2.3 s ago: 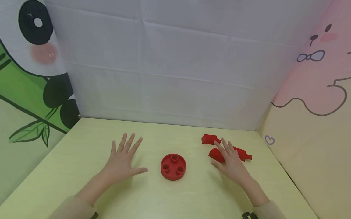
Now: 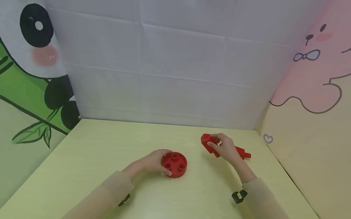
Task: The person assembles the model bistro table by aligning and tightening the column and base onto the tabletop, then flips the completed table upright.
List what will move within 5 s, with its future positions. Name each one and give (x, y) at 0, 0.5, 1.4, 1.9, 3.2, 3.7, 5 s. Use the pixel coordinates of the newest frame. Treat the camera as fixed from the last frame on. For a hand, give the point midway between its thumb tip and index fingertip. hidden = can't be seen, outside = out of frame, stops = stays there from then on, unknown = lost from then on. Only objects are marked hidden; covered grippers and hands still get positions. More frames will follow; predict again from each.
red table leg with threaded tip: (211, 147) (201, 147) (185, 157) (183, 161) (181, 157) (180, 157) (186, 156)
right hand: (205, 140) (198, 141) (185, 154) (182, 158) (176, 156) (176, 152) (180, 154)

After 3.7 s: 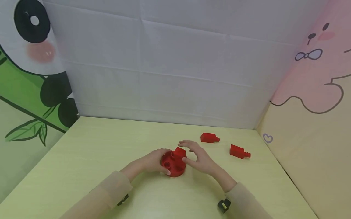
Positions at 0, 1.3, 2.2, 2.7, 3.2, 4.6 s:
red table leg with threaded tip: (180, 156) (186, 155) (185, 158) (186, 159) (186, 161) (184, 162)
right hand: (176, 151) (180, 153) (181, 153) (181, 154) (179, 161) (180, 161)

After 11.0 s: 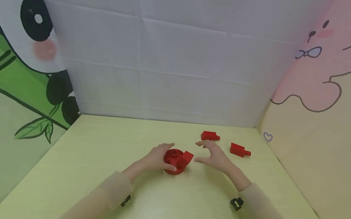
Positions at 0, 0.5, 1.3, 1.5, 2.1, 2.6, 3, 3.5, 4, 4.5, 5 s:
red round tabletop with three sockets: (174, 162) (177, 162) (174, 159) (175, 159) (179, 159) (179, 158) (179, 158) (179, 157) (179, 157) (179, 154) (179, 153)
red table leg with threaded tip: (185, 159) (185, 158) (186, 156) (186, 156) (185, 157) (181, 158) (179, 159) (177, 158) (174, 156) (173, 151) (173, 149)
red table leg with threaded tip: (239, 150) (239, 150) (237, 147) (237, 147) (231, 139) (222, 134) (215, 136) (204, 138) (193, 144) (191, 147) (191, 146)
left hand: (170, 156) (181, 154) (184, 154) (184, 154) (183, 154) (178, 155) (175, 157) (171, 155) (168, 152) (167, 146) (168, 144)
right hand: (190, 151) (216, 145) (226, 145) (226, 144) (223, 135) (215, 129) (212, 129) (203, 134) (194, 142) (192, 146) (191, 146)

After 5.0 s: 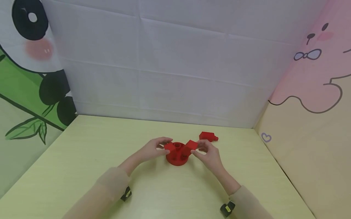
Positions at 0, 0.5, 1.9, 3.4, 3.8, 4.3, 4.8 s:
right hand: (189, 147) (188, 149) (183, 149) (183, 147) (182, 146) (182, 145) (181, 142)

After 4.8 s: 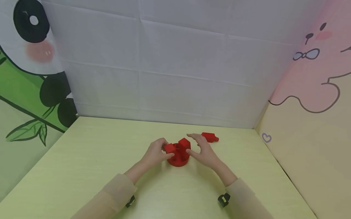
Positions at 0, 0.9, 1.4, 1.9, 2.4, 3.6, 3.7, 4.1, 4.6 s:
right hand: (182, 142) (180, 144) (182, 145) (182, 144) (184, 144) (184, 150) stops

